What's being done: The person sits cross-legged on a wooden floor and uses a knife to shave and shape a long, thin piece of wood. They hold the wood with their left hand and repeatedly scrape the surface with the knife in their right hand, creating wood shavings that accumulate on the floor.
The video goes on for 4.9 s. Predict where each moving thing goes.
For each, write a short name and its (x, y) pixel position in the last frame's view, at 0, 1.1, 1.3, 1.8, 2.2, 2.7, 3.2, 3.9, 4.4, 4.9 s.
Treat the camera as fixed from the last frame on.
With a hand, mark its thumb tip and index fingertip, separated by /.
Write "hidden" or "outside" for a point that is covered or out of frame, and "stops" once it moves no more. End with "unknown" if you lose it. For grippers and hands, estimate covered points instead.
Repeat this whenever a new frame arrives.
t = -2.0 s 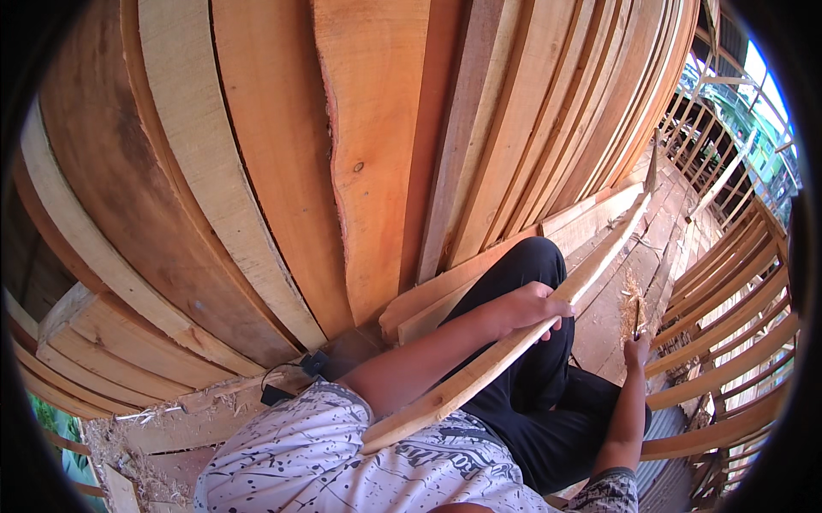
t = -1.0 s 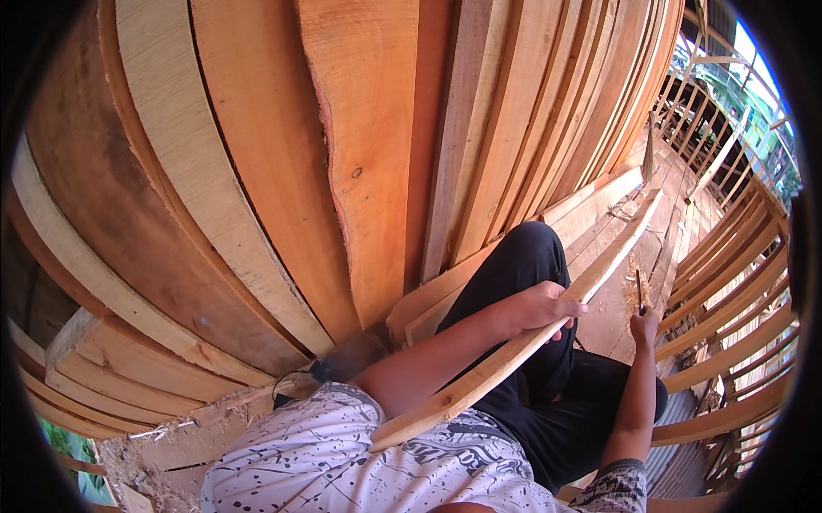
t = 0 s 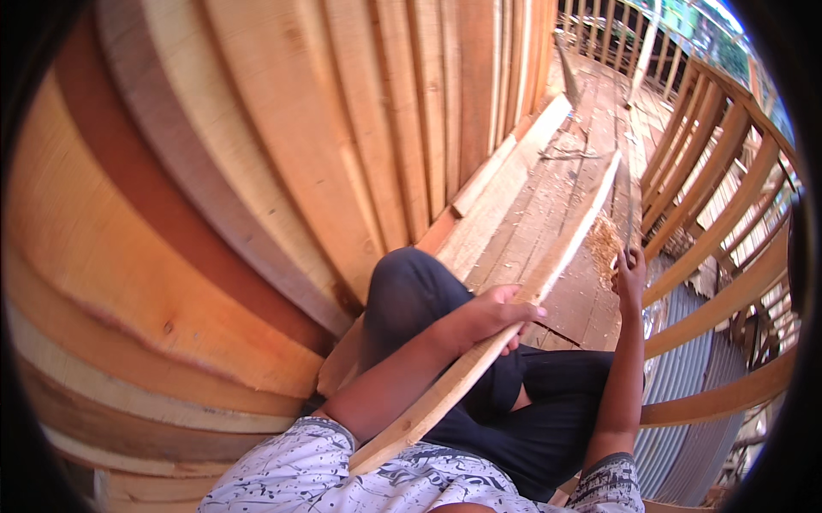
long pale wooden stick: (537, 287) (520, 266) (524, 267) (525, 268) (521, 260) (520, 265) (518, 266) (520, 273) (511, 267) (521, 279)
knife with dark handle: (622, 256) (541, 248) (531, 269) (522, 266) (521, 258) (520, 255) (528, 249) (534, 252) (505, 268) (564, 237)
left hand: (544, 312)/(532, 312) (519, 277)/(520, 284) (511, 255)/(526, 279) (519, 278)/(525, 281) (514, 269)/(521, 273) (513, 273)/(521, 278) (511, 274)/(519, 282) (511, 279)/(518, 291) (505, 274)/(511, 284) (511, 285)/(517, 297)
right hand: (618, 252)/(620, 251) (550, 266)/(552, 269) (550, 261)/(548, 285) (545, 258)/(546, 280) (541, 258)/(542, 283) (541, 255)/(542, 280) (547, 251)/(545, 277) (552, 249)/(551, 271) (536, 262)/(538, 283) (572, 248)/(571, 266)

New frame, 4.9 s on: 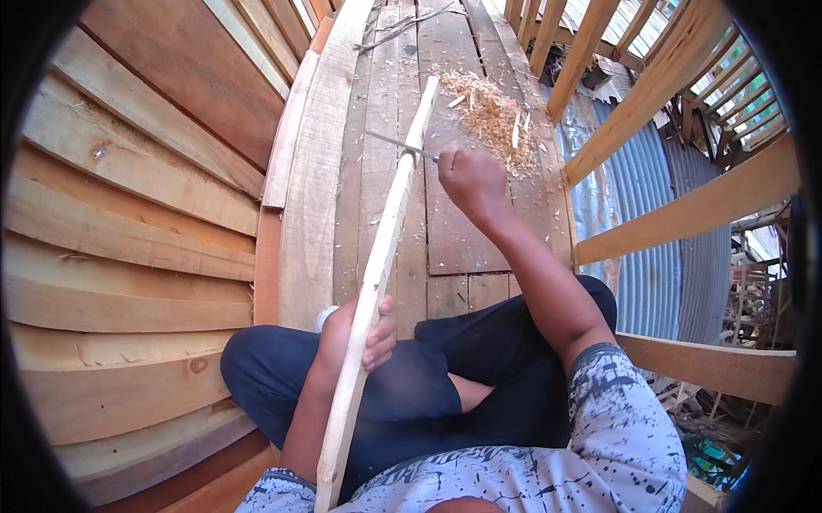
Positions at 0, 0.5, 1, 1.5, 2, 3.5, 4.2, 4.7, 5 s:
long pale wooden stick: (376, 276) (357, 276) (365, 271) (358, 272) (367, 273) (360, 276) (360, 287) (373, 335) (329, 388)
knife with dark handle: (421, 153) (350, 261) (393, 193) (350, 273) (391, 192) (361, 251) (405, 182) (416, 185) (343, 277)
left hand: (368, 290)/(382, 309) (352, 291)/(366, 304) (359, 290)/(372, 301) (352, 292)/(366, 309) (360, 292)/(373, 307) (337, 293)/(365, 321) (347, 293)/(366, 314) (383, 327)/(393, 330) (323, 385)/(353, 381)
right hand: (438, 164)/(450, 186) (385, 227)/(409, 246) (415, 186)/(429, 210) (385, 230)/(409, 249) (417, 178)/(431, 200) (392, 227)/(418, 251) (425, 174)/(437, 196) (435, 190)/(457, 212) (368, 297)/(380, 285)

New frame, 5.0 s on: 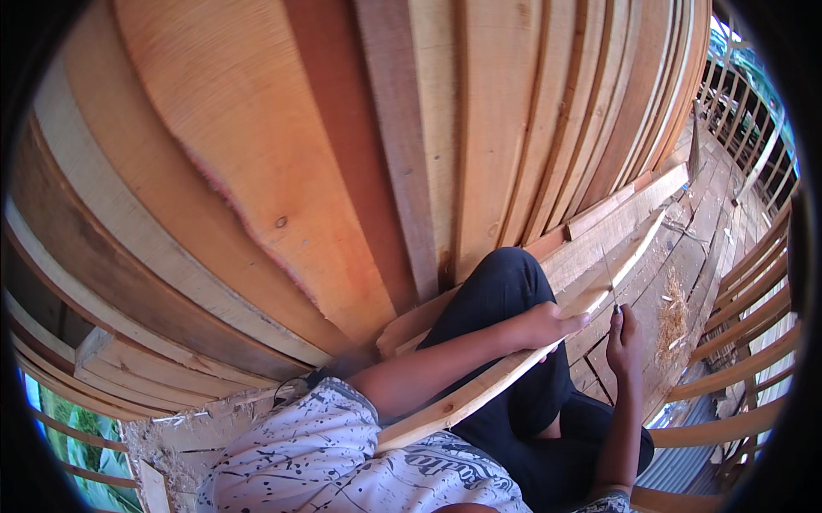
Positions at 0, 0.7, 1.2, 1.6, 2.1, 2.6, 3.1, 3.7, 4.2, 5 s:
long pale wooden stick: (566, 324) (552, 317) (555, 324) (557, 328) (565, 335) (603, 325) (606, 313) (601, 314) stops
knife with dark handle: (614, 295) (609, 285) (610, 294) (611, 302) (615, 311) (645, 298) (598, 317) (637, 299) (601, 308) (617, 302)
left hand: (593, 315)/(565, 339) (567, 318)/(552, 339) (571, 324)/(555, 345) (574, 330)/(559, 350) (581, 346)/(564, 357) (603, 333)/(607, 335) (602, 303)/(602, 328) (594, 316)/(597, 329) (588, 323)/(590, 336) (586, 321)/(589, 336)
right hand: (618, 312)/(616, 317) (615, 308)/(619, 319) (616, 321)/(617, 324) (616, 328)/(616, 332) (618, 333)/(619, 343) (648, 312)/(650, 321) (607, 328)/(614, 335) (635, 312)/(635, 326) (617, 319)/(614, 337) (616, 317)/(618, 332)

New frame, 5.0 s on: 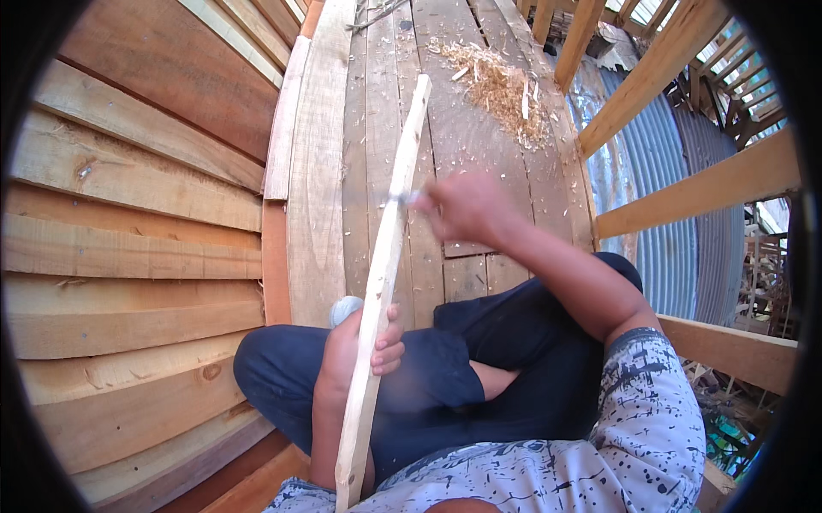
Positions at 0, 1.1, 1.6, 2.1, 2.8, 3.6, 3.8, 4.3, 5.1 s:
knife with dark handle: (393, 198) (370, 229) (376, 209) (389, 203) (387, 238) (388, 221) (392, 205) (425, 167) (412, 183)
left hand: (371, 300)/(391, 315) (355, 297)/(375, 306) (363, 297)/(383, 306) (369, 299)/(388, 307) (365, 298)/(385, 310) (366, 293)/(393, 310) (366, 289)/(391, 312) (372, 280)/(400, 310) (370, 287)/(390, 310)
right hand: (411, 216)/(436, 217) (395, 235)/(421, 235) (397, 227)/(421, 226) (409, 214)/(435, 211) (407, 217)/(427, 216) (413, 203)/(432, 208) (409, 208)/(431, 211) (438, 174)/(460, 181) (428, 186)/(451, 191)

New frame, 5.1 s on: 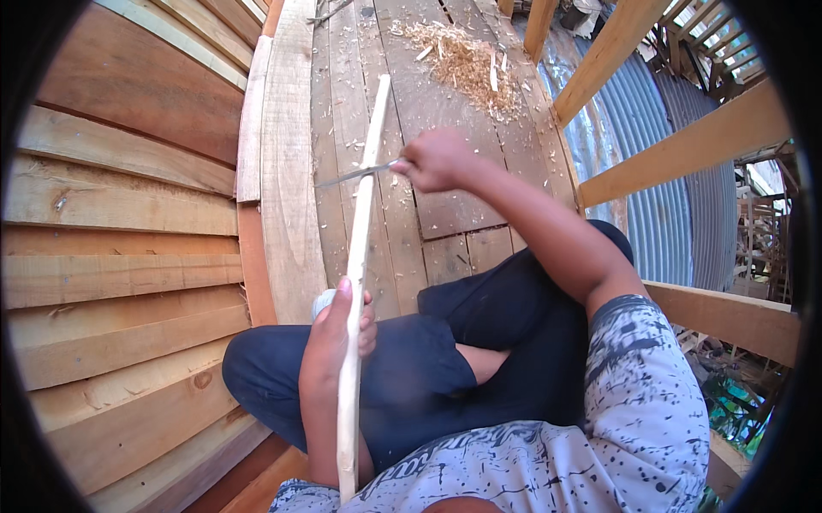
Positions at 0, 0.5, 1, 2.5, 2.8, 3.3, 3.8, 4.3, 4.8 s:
knife with dark handle: (379, 168) (385, 159) (385, 152) (380, 186) (386, 177) (372, 200) (359, 223) (356, 225) (364, 204)
left hand: (342, 278)/(367, 300) (350, 277)/(371, 301) (349, 278)/(372, 302) (348, 282)/(372, 305) (348, 280)/(372, 305) (357, 285)/(374, 312) stops
right hand: (395, 170)/(420, 172) (388, 171)/(414, 171) (390, 181)/(411, 182) (401, 167)/(420, 170) (394, 191)/(415, 190) (391, 194)/(417, 194) (385, 196)/(407, 193) (389, 201)/(412, 198) (390, 187)/(414, 189)

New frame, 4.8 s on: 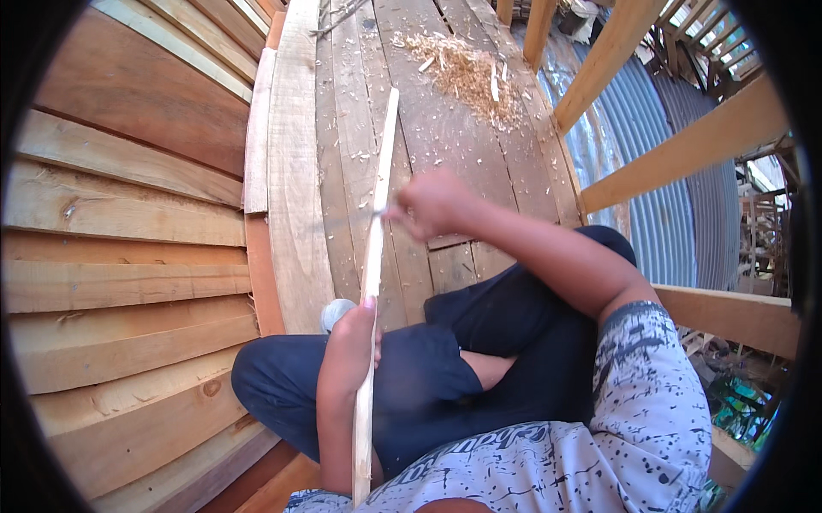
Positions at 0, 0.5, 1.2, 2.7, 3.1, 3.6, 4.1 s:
knife with dark handle: (372, 213) (382, 180) (399, 159) (373, 227) (406, 176) (398, 187) (395, 205)
left hand: (367, 297)/(380, 324) (361, 295)/(380, 322) (368, 293)/(383, 320) (380, 296)/(380, 320) (386, 296)/(377, 317) stops
right hand: (398, 197)/(422, 198) (400, 191)/(420, 193) (401, 180)/(422, 183) (394, 202)/(422, 202) (415, 198)/(436, 196) (418, 204)/(428, 193) (410, 212)/(420, 201)

